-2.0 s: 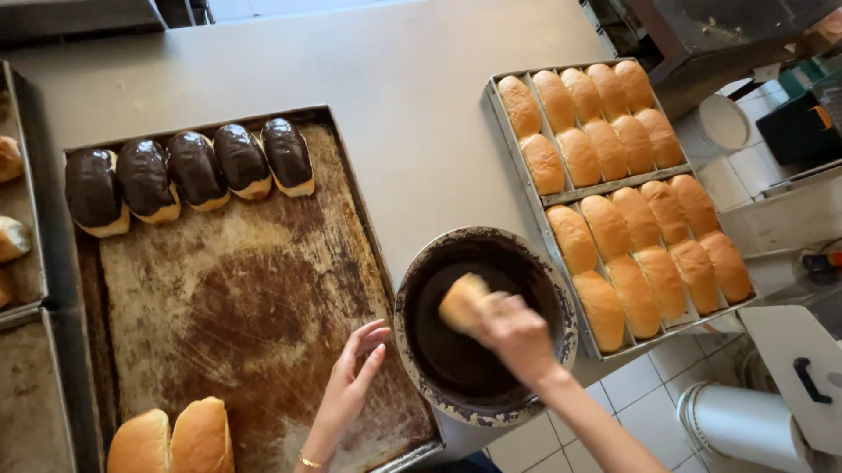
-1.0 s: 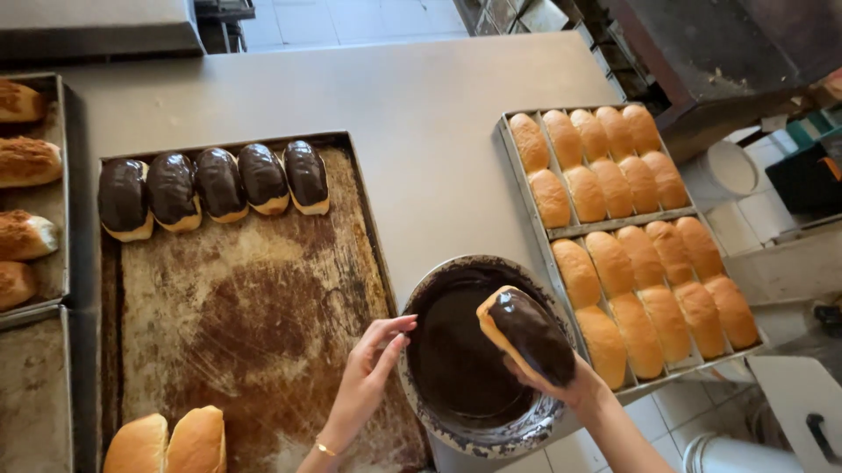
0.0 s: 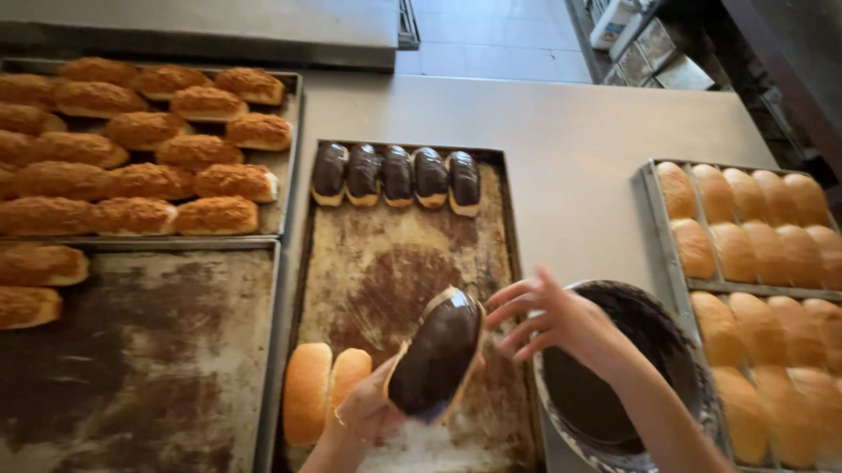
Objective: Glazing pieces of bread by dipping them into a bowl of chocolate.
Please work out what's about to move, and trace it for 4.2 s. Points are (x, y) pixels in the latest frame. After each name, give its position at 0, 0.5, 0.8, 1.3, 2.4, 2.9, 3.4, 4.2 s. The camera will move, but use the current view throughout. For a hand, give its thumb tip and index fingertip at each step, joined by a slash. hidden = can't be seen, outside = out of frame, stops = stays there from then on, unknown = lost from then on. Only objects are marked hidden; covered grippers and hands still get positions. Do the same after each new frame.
oblong bread roll: (435, 355) (427, 283) (411, 252) (365, 223) (356, 216) (351, 190) stops
oblong bread roll: (350, 378) (350, 378) (350, 378) (350, 378) (350, 378) (350, 378) (385, 301) (526, 332)
left hand: (422, 358)/(444, 367) (412, 290)/(433, 277) (381, 253)/(414, 248) (329, 222)/(361, 220) (330, 245)/(349, 246) (355, 270)/(348, 256) (388, 279)/(371, 244) (535, 263)/(534, 243)
right hand: (514, 308)/(488, 344) (416, 344)/(444, 312) (409, 306)/(436, 281) (371, 261)/(386, 241) (361, 251)/(381, 240) (371, 254)/(385, 237) (399, 305)/(395, 292) (557, 334)/(529, 336)

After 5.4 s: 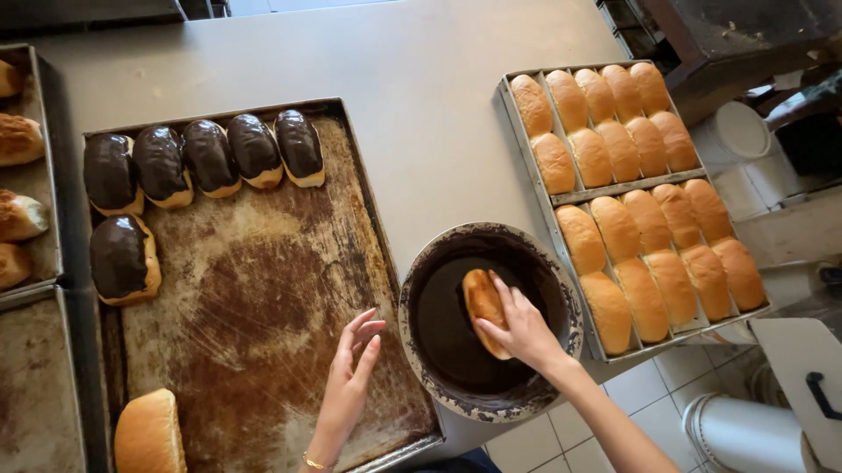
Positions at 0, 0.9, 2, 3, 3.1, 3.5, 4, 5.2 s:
oblong bread roll: (488, 313) (527, 335) (497, 312) (501, 285) (473, 311) (486, 308) (511, 298) (251, 366)
left hand: (380, 342)/(376, 313) (369, 341)/(369, 312) (361, 342)/(360, 319) (390, 342)/(395, 316) (389, 342)/(394, 316) (386, 341)/(390, 317) (382, 341)/(384, 313) (222, 361)/(242, 320)
right hand: (479, 322)/(492, 274) (514, 323)/(516, 302) (480, 332)/(485, 304) (487, 312)/(483, 282) (487, 312)/(482, 282) (500, 309)/(494, 279) (505, 322)/(502, 288) (376, 347)/(338, 337)

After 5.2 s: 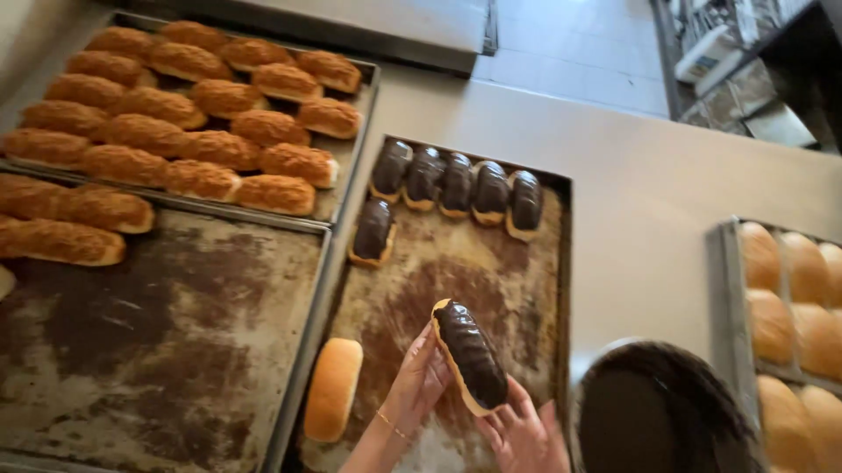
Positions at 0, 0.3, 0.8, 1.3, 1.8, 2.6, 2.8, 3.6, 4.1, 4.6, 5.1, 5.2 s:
oblong bread roll: (468, 356) (441, 317) (419, 262) (421, 266) (436, 222) stops
oblong bread roll: (333, 389) (333, 389) (333, 389) (333, 389) (364, 377) outside outside (674, 442) (642, 425) (636, 409) (679, 469) outside
left hand: (438, 336)/(455, 316) (412, 305)/(425, 296) (390, 307)/(384, 299) (388, 321)/(386, 307) (383, 402)/(360, 356) (629, 446)/(628, 404) outside/(708, 448) (557, 388)/(557, 355) (555, 387)/(561, 362) stops
right hand: (538, 408)/(505, 378) (460, 365)/(468, 346) (428, 304)/(439, 295) (425, 307)/(437, 299) (473, 392)/(477, 367) outside outside (666, 439)/(687, 413) (624, 439)/(655, 403) (610, 427)/(650, 392) (669, 452)/(669, 433) (690, 470)/(678, 461)

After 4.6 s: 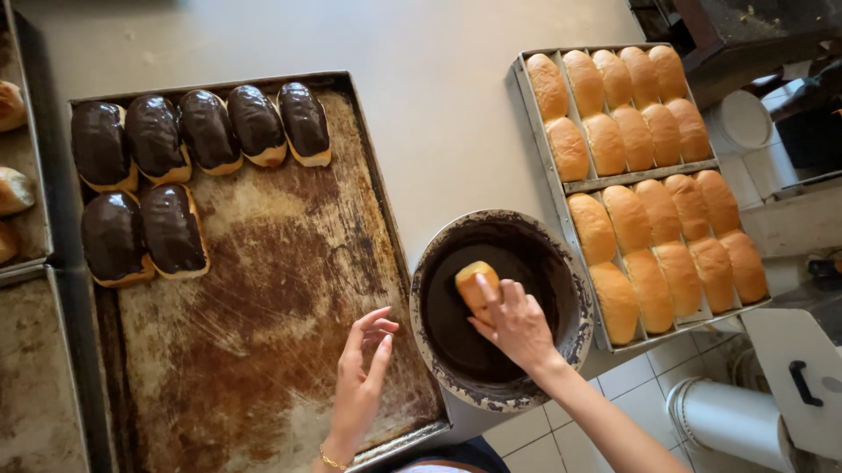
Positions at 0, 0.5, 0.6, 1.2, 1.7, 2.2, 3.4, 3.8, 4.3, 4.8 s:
oblong bread roll: (480, 293) (529, 322) (549, 333) (565, 342) (514, 281) (475, 288) (515, 275) (494, 265) (508, 319) (402, 269)
left hand: (393, 343)/(391, 310) (390, 342)/(389, 311) (389, 342)/(388, 311) (385, 344)/(387, 314) (390, 345)/(392, 315) (388, 339)/(393, 311) (384, 336)/(389, 308) (381, 336)/(384, 307) (377, 345)/(381, 315) (375, 373)/(360, 340)
right hand: (472, 314)/(486, 270) (518, 311)/(518, 286) (537, 316)/(532, 305) (567, 313)/(540, 327) (508, 301)/(500, 272) (497, 293)/(490, 267) (512, 301)/(505, 271) (489, 294)/(494, 274) (520, 309)/(506, 285) (417, 293)/(398, 270)

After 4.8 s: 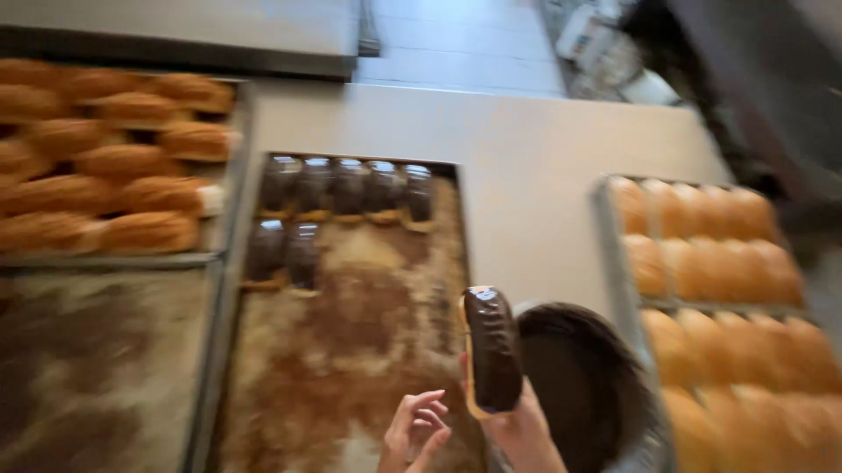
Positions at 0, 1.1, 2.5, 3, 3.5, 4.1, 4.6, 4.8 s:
oblong bread roll: (489, 351) (395, 252) hidden hidden hidden hidden (424, 198) (424, 198)
oblong bread roll: outside outside outside outside outside outside outside (800, 322)
oblong bread roll: (816, 352) (816, 352) (816, 352) (816, 352) (762, 348) outside (624, 304) (486, 364)
left hand: (445, 433)/(441, 396) (405, 312)/(398, 298) unknown
right hand: (499, 376)/(485, 351) (417, 301)/(423, 282) outside/(783, 470) (738, 434)/(781, 438) (733, 429)/(779, 439) outside (801, 352)/(723, 310) (682, 330)/(627, 303)

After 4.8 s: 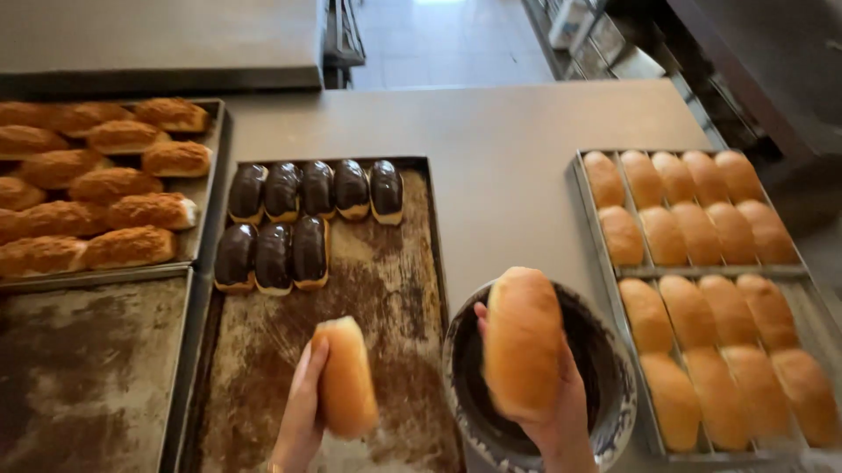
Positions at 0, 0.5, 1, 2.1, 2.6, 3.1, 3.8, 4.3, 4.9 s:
oblong bread roll: (524, 344) (540, 377) (499, 338) (535, 391) (565, 403) (544, 386) (489, 337) (501, 315) (488, 329)
oblong bread roll: (346, 376) (348, 377) (348, 351) (354, 363) (357, 370) (361, 379) (346, 369) (339, 368) (339, 368)
left hand: (324, 342)/(342, 333) (365, 366)/(357, 330) (377, 344)/(380, 318) (375, 342)/(380, 314) (375, 344)/(380, 315) (380, 348)/(385, 320) (405, 351)/(412, 326) (420, 363)/(425, 332) (421, 361)/(426, 328)
right hand: (554, 337)/(507, 309) (538, 380)/(569, 344) (495, 369)/(512, 327) (529, 384)/(549, 369) (581, 389)/(554, 406) (554, 382)/(546, 367) (505, 373)/(502, 330) (499, 347)/(498, 313) (496, 361)/(491, 325)

